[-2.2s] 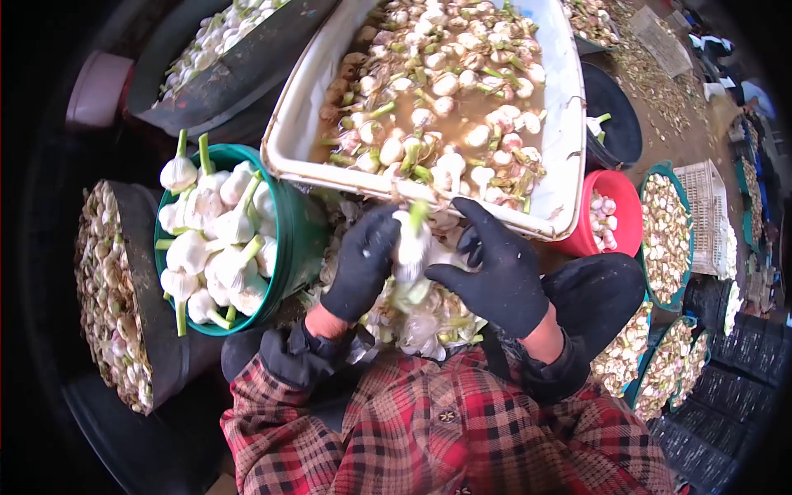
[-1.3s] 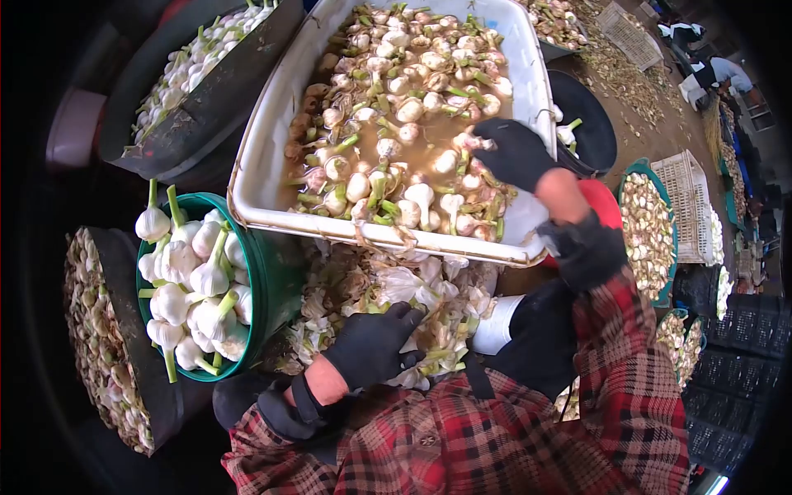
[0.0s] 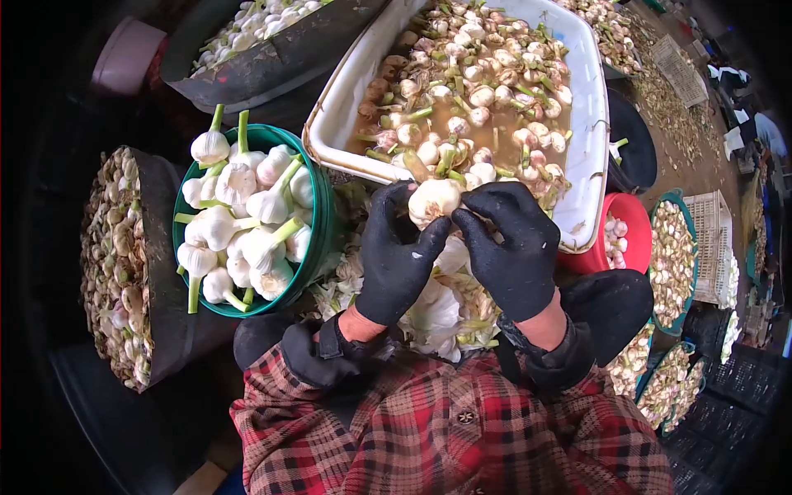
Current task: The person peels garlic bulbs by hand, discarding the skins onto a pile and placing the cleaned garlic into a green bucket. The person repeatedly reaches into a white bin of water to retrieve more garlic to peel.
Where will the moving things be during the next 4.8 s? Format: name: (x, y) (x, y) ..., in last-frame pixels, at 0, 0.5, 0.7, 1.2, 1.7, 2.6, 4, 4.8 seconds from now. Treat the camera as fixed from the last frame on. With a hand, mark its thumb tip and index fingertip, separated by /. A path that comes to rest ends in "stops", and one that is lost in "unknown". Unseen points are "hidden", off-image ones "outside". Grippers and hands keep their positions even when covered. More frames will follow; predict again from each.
large garlic bulb with thick green stem: (434, 202) (441, 211) (446, 215) (435, 206) (433, 217) (438, 233) (454, 255) (456, 241)
left hand: (444, 222)/(417, 185) (447, 233)/(424, 194) (447, 234)/(430, 189) (424, 211)/(429, 180) (431, 232)/(435, 196) (445, 233)/(445, 206) (452, 273)/(464, 202) (454, 266)/(484, 245)
right hand: (470, 214)/(475, 197) (476, 219)/(482, 216) (504, 207)/(509, 206) (491, 217)/(501, 199) (480, 220)/(487, 193) (469, 244)/(472, 239) (472, 243)/(473, 234) (477, 221)/(470, 229)

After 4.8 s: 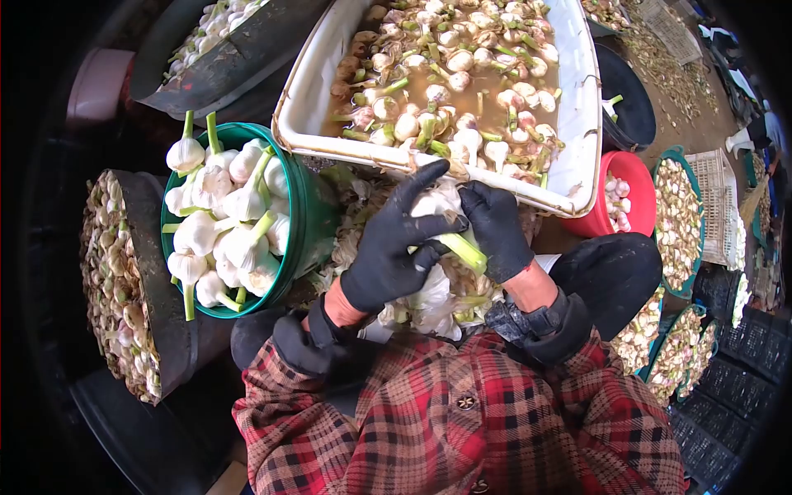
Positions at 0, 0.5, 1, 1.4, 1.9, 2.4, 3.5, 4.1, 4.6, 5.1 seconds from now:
large garlic bulb with thick green stem: (437, 215) (396, 184) (408, 200) (406, 229) (396, 207) (398, 201) outside hidden hidden hidden
left hand: (436, 243)/(464, 218) (386, 193)/(394, 162) (408, 194)/(414, 170) (415, 199)/(413, 193) (385, 168)/(389, 171) (400, 206)/(396, 183) (196, 33)/(218, 12) (455, 211)/(464, 221) (443, 203)/(451, 214) (448, 214)/(453, 228)
right hand: (460, 192)/(453, 200) (420, 311)/(418, 282) (431, 215)/(424, 200) (435, 232)/(439, 225) (422, 260)/(442, 243) (413, 323)/(393, 315) (475, 297)/(473, 289) (479, 125)/(476, 120) (439, 160)/(405, 132) (470, 120)/(454, 126)

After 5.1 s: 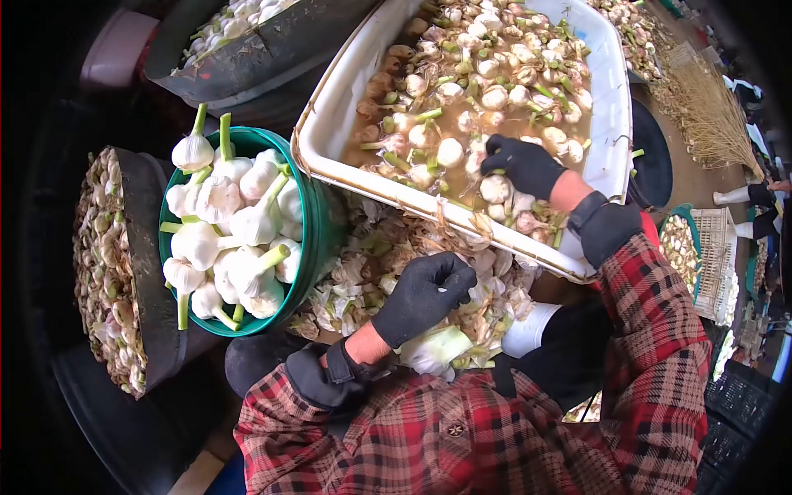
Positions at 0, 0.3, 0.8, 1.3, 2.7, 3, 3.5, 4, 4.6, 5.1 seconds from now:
small garlic bulb with thin stem: hidden hidden (464, 154) (458, 254) (503, 383) (501, 347) (474, 308) (445, 331) (455, 319) (445, 307)
round garlic bulb with green stem: hidden hidden hidden hidden hidden hidden (506, 183) (506, 183) (515, 181) (461, 264)
left hand: (470, 273)/(470, 285) (474, 283)/(471, 294) (462, 258)/(464, 247) (455, 263)/(441, 226) (509, 412)/(505, 371) (503, 383)/(509, 335) (491, 327)/(488, 290) (463, 307)/(475, 296) (469, 283)/(468, 256) (465, 279)/(453, 242)
right hand: (500, 166)/(484, 170) (551, 146)/(537, 127) (463, 171)/(458, 139) (481, 283)/(489, 243) (513, 383)/(522, 376) (518, 335)/(520, 331) (502, 295)/(504, 295) (519, 319)/(523, 291) (522, 198)/(516, 168) (486, 290)/(498, 273)

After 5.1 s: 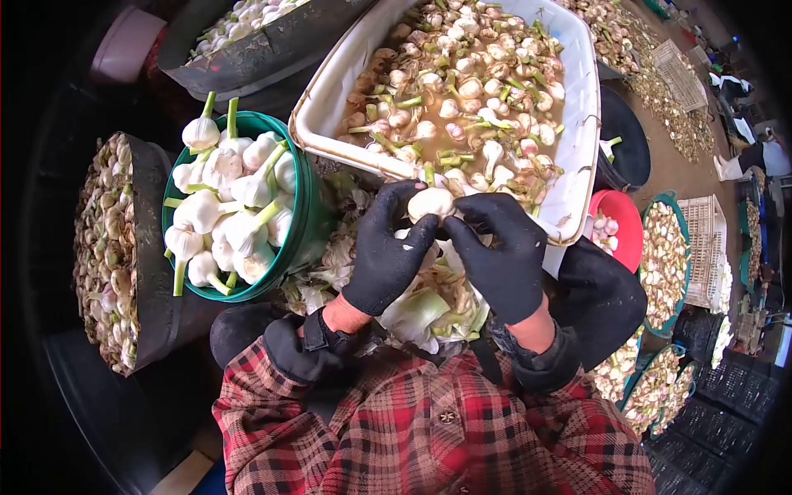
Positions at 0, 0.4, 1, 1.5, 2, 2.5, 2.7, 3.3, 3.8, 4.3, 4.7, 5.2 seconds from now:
small garlic bulb with thin stem: (418, 247) (404, 249) (412, 254) (412, 273) (412, 278) (409, 293) (401, 299) (412, 298) (420, 289) (422, 316) (398, 326) hidden
round garlic bulb with green stem: (431, 205) (425, 220) (426, 219) (432, 234) (434, 236) (435, 249) (433, 258) (439, 258) (440, 252) (449, 282) (432, 264) hidden
left hand: (435, 219)/(423, 188) (431, 233)/(421, 207) (433, 231)/(420, 207) (431, 243)/(428, 216) (430, 239)/(446, 212) (441, 254)/(450, 242) (448, 273)/(454, 248) (449, 274)/(447, 232) (445, 266)/(445, 225) (448, 287)/(463, 259) (433, 277)/(446, 241) (395, 118)/(393, 73)
right hand: (453, 225)/(463, 209) (453, 231)/(453, 228) (453, 233)/(457, 230) (476, 227)/(483, 226) (459, 245)/(462, 229) (457, 256)/(459, 249) (458, 260)/(462, 254) (455, 257)/(460, 250) (464, 244)/(461, 244) (488, 244)/(491, 240) (504, 254)/(504, 242) (507, 295)/(507, 268)

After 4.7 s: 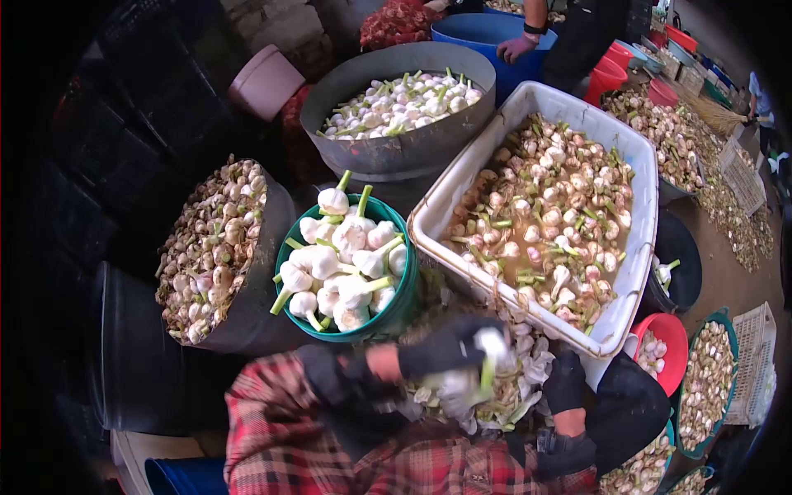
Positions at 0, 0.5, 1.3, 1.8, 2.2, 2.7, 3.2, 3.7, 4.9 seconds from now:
pinkish garlic bulb with long stem: hidden hidden (538, 250) (496, 293) (492, 305) (491, 313) (492, 315) (496, 323) (501, 333)
left hand: (489, 355)/(504, 333) (488, 247)/(491, 216) (507, 342)/(509, 328) (493, 302)/(490, 284) (491, 314)/(488, 294) (490, 323)/(495, 304) (497, 323)/(494, 307) (499, 330)/(499, 310) (502, 337)/(511, 329)
right hand: (552, 361)/(554, 350) (543, 388)/(548, 367) (540, 255)/(533, 237) (506, 305)/(514, 285) (509, 317)/(512, 313) (528, 323)/(533, 321) (510, 323)/(513, 321) (512, 330)/(519, 329) (515, 340)/(519, 337)

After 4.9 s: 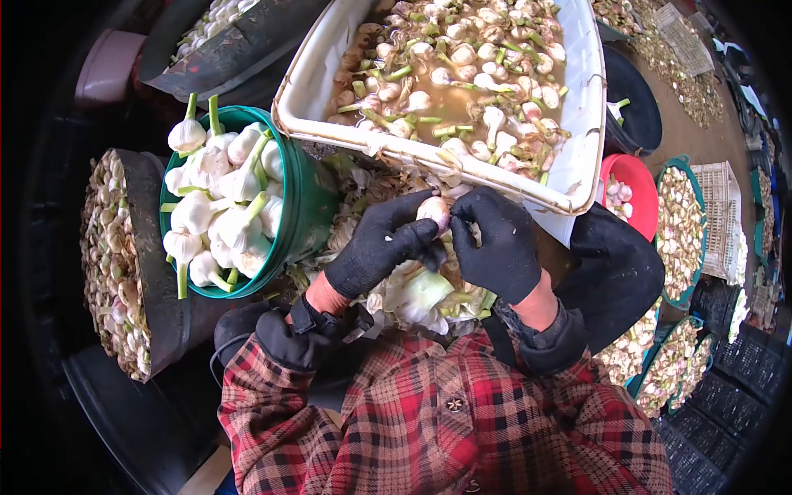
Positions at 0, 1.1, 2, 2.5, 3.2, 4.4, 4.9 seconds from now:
pinkish garlic bulb with long stem: (433, 214) (437, 233) (439, 229) (430, 221) (427, 217) (432, 209) (462, 228)
left hand: (437, 222)/(446, 204) (447, 260)/(448, 203) (443, 252)/(434, 178) (436, 236)/(423, 203) (432, 231)/(426, 200) (425, 222)/(422, 193) (454, 230)/(450, 211)
right hand: (457, 219)/(461, 213) (455, 216)/(456, 213) (467, 216)/(472, 212) (451, 230)/(454, 225) (458, 226)/(463, 197) (452, 236)/(448, 229) (469, 264)/(477, 234)

